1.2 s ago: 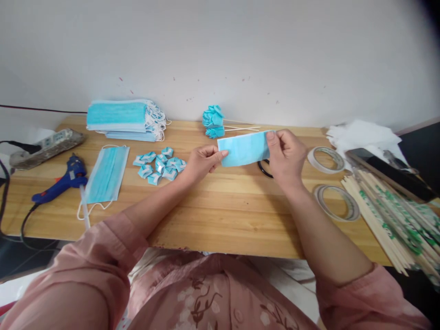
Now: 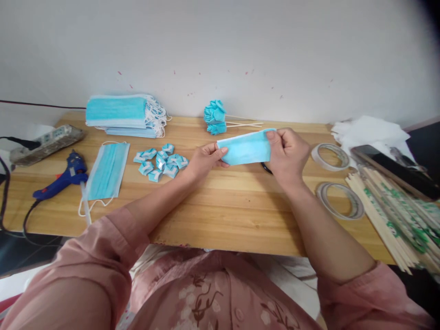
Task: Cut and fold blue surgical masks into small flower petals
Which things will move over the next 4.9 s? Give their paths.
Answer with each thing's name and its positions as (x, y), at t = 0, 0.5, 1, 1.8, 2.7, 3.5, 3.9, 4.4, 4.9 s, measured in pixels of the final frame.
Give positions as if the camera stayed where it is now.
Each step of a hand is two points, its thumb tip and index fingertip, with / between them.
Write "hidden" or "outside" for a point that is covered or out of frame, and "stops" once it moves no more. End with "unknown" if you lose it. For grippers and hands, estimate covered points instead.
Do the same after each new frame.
blue mask fabric piece: (244, 148) (244, 148) (240, 146) (239, 147) (258, 131) (251, 141) (251, 154) stops
blue mask fabric piece: hidden hidden hidden hidden (214, 147) (217, 183) (213, 187) stops
left hand: (234, 147)/(224, 155) (233, 145)/(224, 154) (226, 138)/(220, 149) (227, 139)/(217, 150) (213, 127)/(207, 144) (223, 203)/(217, 202) (224, 240)/(223, 213) (228, 242)/(224, 215) (222, 240)/(222, 222)
right hand: (269, 129)/(271, 145) (267, 129)/(272, 148) (259, 137)/(262, 146) (261, 136)/(266, 149) (283, 123)/(280, 137) (270, 134)/(267, 129) (221, 177)/(210, 173) (226, 185)/(207, 174) (226, 169)/(208, 160)

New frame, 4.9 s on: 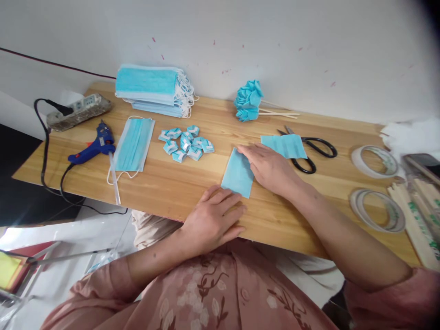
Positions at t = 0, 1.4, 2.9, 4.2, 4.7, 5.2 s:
blue mask fabric piece: (238, 173) (244, 177) (238, 174) (238, 173) (241, 174) (228, 146)
left hand: (243, 229)/(244, 212) (241, 184)/(248, 167) (234, 221)/(239, 211) (234, 218)/(237, 211) (234, 216)/(238, 210) (231, 197)/(235, 188)
right hand: (253, 160)/(234, 148) (263, 187)/(251, 176) (251, 164)/(236, 153) (249, 163)/(238, 155) (313, 129)/(307, 134) (294, 143)/(298, 146)

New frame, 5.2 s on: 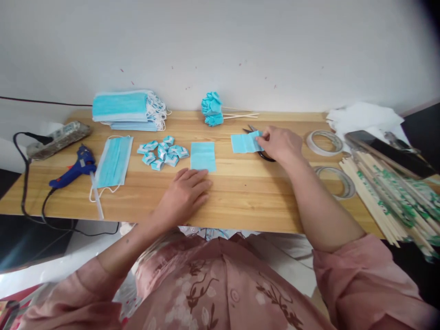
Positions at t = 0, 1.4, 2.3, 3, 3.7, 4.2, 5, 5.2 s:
blue mask fabric piece: (247, 142) (219, 145) (222, 141) (223, 148) stops
left hand: (207, 193)/(212, 185) (210, 138)/(219, 132) (215, 135)/(233, 139) (218, 143)/(228, 139) (219, 135)/(234, 138) (226, 141)/(231, 147) (222, 139)/(230, 146) (223, 139)/(231, 146)
right hand: (259, 138)/(263, 140) (240, 143)/(228, 142) (236, 141)/(236, 145) (234, 147)/(233, 152) (238, 140)/(240, 145) (237, 141)/(239, 145) (241, 135)/(242, 142) (246, 131)/(243, 134)

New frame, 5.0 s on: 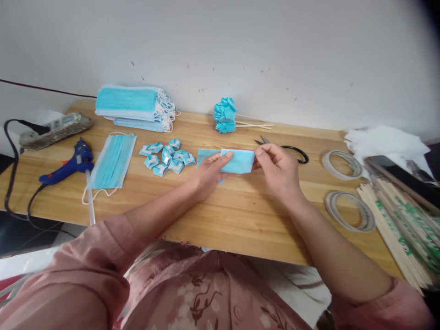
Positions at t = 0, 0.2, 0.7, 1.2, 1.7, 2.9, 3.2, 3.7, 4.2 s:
blue mask fabric piece: (237, 161) (239, 162) (240, 165) (240, 170) (246, 159) (245, 157) stops
left hand: (235, 151)/(242, 159) (236, 152)/(242, 159) (242, 161)/(243, 167) (243, 171)/(238, 176) (245, 165)/(238, 169) (232, 158)/(231, 163) (230, 157)/(231, 160) (231, 158)/(232, 159) (234, 150)/(228, 155)
right hand: (256, 149)/(255, 157) (262, 145)/(257, 147) (249, 157)/(249, 163) (241, 162)/(246, 168) (253, 152)/(258, 157) (254, 149)/(257, 157) (251, 150)/(255, 157) stops

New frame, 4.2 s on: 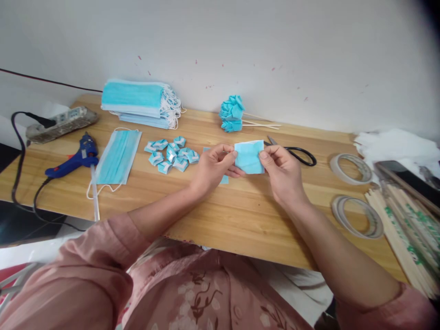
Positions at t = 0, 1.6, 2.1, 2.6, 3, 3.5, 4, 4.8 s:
left hand: (241, 150)/(234, 154) (243, 152)/(239, 167) (244, 153)/(240, 168) (252, 158)/(243, 165) (248, 160)/(238, 169) (250, 163)/(241, 172) (245, 157)/(234, 169) (247, 159)/(244, 161)
right hand: (257, 151)/(262, 158) (262, 152)/(259, 142) (249, 160)/(248, 163) (249, 157)/(253, 159) (249, 157)/(252, 161) (245, 163)/(245, 159) (254, 156)/(262, 161) (248, 161)/(254, 165)

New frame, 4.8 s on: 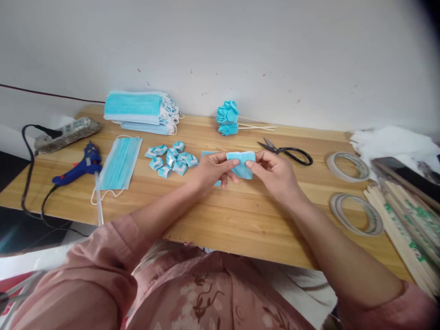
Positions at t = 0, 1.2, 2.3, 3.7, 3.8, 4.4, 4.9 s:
blue mask fabric piece: (241, 164) (245, 166) (234, 155) (238, 158) (239, 160) (243, 167) (241, 162)
left hand: (243, 161)/(240, 163) (243, 159)/(235, 168) (240, 154)/(234, 156) (245, 156)/(235, 159) (247, 158)/(236, 161) (252, 166)/(244, 166) (248, 159)/(239, 162)
right hand: (244, 163)/(250, 167) (249, 156)/(253, 165) (250, 156)/(252, 160) (246, 161)/(248, 162) (244, 162)/(246, 159) (251, 158)/(253, 164) (254, 158)/(254, 157)

